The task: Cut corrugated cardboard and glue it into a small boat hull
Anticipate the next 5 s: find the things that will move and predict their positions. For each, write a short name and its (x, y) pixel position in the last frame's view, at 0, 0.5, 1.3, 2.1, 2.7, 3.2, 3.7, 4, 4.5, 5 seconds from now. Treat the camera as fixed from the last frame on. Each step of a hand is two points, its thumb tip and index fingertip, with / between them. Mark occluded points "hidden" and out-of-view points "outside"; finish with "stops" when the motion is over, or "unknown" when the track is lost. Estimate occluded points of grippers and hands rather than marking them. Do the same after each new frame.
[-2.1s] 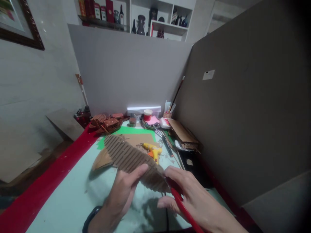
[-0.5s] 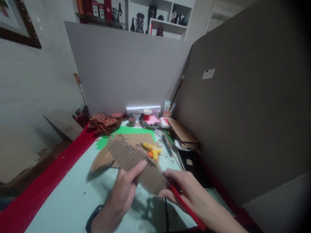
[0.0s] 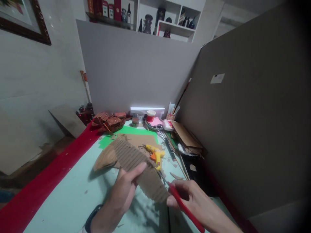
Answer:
corrugated cardboard piece: (139, 168) (141, 170) (145, 175) (150, 181) (152, 185) (154, 189) (158, 191) (162, 196) (163, 201) (160, 201)
red-handled scissors: (175, 193) (172, 191) (176, 194) (177, 196) (181, 202) (181, 202) (181, 202) (181, 201) (183, 205) (182, 202)
left hand: (144, 161)/(136, 147) (152, 167)/(147, 152) (147, 161)/(140, 148) (149, 164)/(144, 152) (150, 167)/(146, 152) (153, 169)/(149, 159) (157, 169)/(156, 164) (161, 175)/(161, 169) (155, 172)/(156, 171) (159, 176)/(159, 176)
right hand: (164, 199)/(177, 204) (158, 192)/(173, 200) (163, 195)/(174, 203) (164, 197)/(182, 208) (172, 208)/(178, 213) (169, 201)/(185, 216) (169, 202)/(184, 214) (168, 203)/(178, 210) (169, 206)/(182, 215) (169, 206)/(186, 216)

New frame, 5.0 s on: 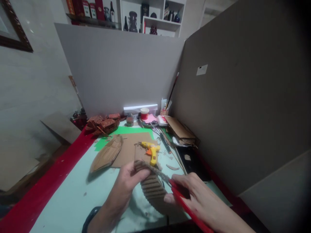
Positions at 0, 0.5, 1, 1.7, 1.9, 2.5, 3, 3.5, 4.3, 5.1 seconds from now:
corrugated cardboard piece: (154, 191) (153, 200) (150, 207) (149, 216) (150, 218) (154, 166) (126, 154) (123, 148) (124, 148) (126, 151)
red-handled scissors: (175, 189) (175, 188) (174, 188) (188, 187) (204, 177) (178, 161) (168, 169) (166, 184) (166, 183) (166, 181)
left hand: (151, 169)/(152, 169) (156, 170)/(159, 167) (156, 170)/(162, 170) (165, 188)/(169, 192) (171, 193)/(163, 192) (114, 163)/(118, 173) (138, 161)/(130, 142) (134, 152)/(123, 135) (136, 152)/(128, 143) (140, 156)/(132, 145)
right hand: (163, 194)/(180, 201) (163, 194)/(177, 198) (161, 195)/(174, 197) (174, 188)/(192, 203) (188, 178)/(195, 191) (159, 164)/(169, 165) (153, 177)/(163, 177) (159, 196)/(158, 183) (156, 188)/(172, 195) (155, 185)/(172, 196)

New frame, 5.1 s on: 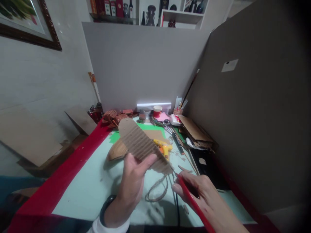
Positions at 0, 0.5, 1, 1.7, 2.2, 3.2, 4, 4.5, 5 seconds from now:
corrugated cardboard piece: (141, 146) (145, 151) (142, 155) (146, 159) (148, 164) (155, 173) (160, 177) (162, 183) (161, 183)
left hand: (156, 152)/(148, 141) (161, 157)/(149, 138) (154, 154)/(149, 140) (158, 161)/(151, 142) (156, 160)/(152, 142) (154, 159)/(150, 144) (161, 166)/(159, 150) (164, 171)/(163, 157) (159, 164)/(157, 160)
right hand: (169, 184)/(187, 198) (167, 181)/(183, 195) (169, 187)/(181, 193) (168, 186)/(187, 198) (168, 189)/(184, 196) (167, 191)/(181, 196) (168, 189)/(180, 195) (166, 186)/(180, 192) (166, 191)/(188, 199)

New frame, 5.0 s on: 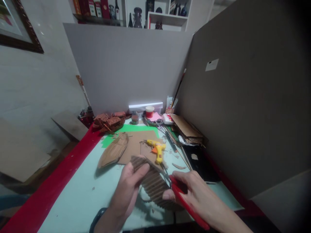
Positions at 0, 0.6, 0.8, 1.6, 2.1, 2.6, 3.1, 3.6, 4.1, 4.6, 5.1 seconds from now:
corrugated cardboard piece: (154, 183) (156, 188) (158, 192) (161, 200) (166, 213) (168, 224) (163, 159) (128, 148) (133, 148) (132, 146) (132, 150)
red-handled scissors: (175, 185) (178, 186) (177, 184) (179, 183) (187, 189) (193, 180) (191, 162) (178, 172) (170, 185) stops
left hand: (151, 164)/(149, 161) (156, 167)/(157, 166) (157, 168)/(161, 166) (162, 173)/(161, 179) (175, 185)/(178, 185) (181, 205)/(177, 180) (157, 177)/(160, 168) (144, 155)/(135, 147) (145, 153)/(135, 140) (146, 153)/(136, 141) (148, 155)/(138, 151)
right hand: (160, 191)/(181, 195) (165, 192)/(186, 199) (164, 195)/(181, 196) (165, 184)/(186, 195) (173, 196)/(196, 203) (180, 193)/(190, 192) (168, 165)/(176, 168) (166, 179)/(170, 175) (162, 198)/(167, 196) (162, 191)/(176, 197) (159, 189)/(175, 201)

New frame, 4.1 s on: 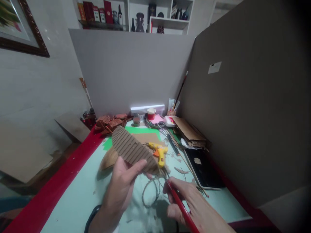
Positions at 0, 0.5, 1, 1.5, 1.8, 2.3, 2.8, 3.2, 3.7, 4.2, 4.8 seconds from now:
corrugated cardboard piece: (135, 151) (133, 150) (134, 154) (136, 156) (133, 159) (139, 164) (143, 169) (141, 173) (140, 173) (142, 175) (145, 179)
red-handled scissors: (173, 191) (174, 190) (175, 191) (177, 191) (178, 192) (182, 195) (182, 196) (181, 196) (181, 198) (182, 199) (180, 194)
left hand: (147, 158)/(137, 143) (148, 158)/(137, 144) (149, 160)/(140, 155) (149, 162)/(143, 158) (145, 160)/(139, 147) (148, 163)/(143, 149) (153, 169)/(149, 155) (150, 169)/(144, 153) (151, 172)/(144, 153) (148, 169)/(139, 152) (152, 172)/(143, 152)
right hand: (164, 206)/(170, 203) (164, 197)/(179, 204) (161, 195)/(178, 208) (166, 194)/(174, 206) (169, 199)/(181, 208) (170, 200)/(189, 212) (171, 201)/(191, 213) (172, 204)/(186, 211) (170, 203)/(182, 210) (169, 204)/(182, 212) (168, 202)/(178, 205)

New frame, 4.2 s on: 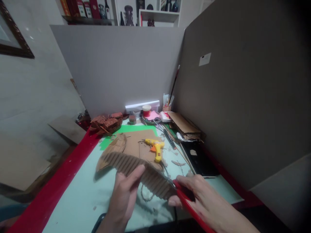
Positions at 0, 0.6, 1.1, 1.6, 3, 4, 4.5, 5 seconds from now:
corrugated cardboard piece: (139, 171) (142, 174) (145, 177) (147, 180) (195, 194) (199, 195) (185, 168) (170, 140)
red-handled scissors: (179, 190) (177, 186) (178, 190) (177, 191) (184, 167) stops
thin curled cardboard offcut: (148, 194) (148, 194) (148, 194) (148, 194) (148, 194) (173, 190) hidden hidden
left hand: (144, 164)/(135, 149) (148, 166)/(139, 149) (148, 168)/(142, 152) (153, 175)/(152, 163) (137, 181)/(137, 173) (162, 202)/(170, 190) outside (119, 139)/(119, 135)
right hand: (166, 195)/(179, 202) (166, 194)/(176, 196) (164, 194)/(178, 201) (162, 196)/(181, 203) (192, 183)/(186, 174) (201, 185)/(193, 181) unknown

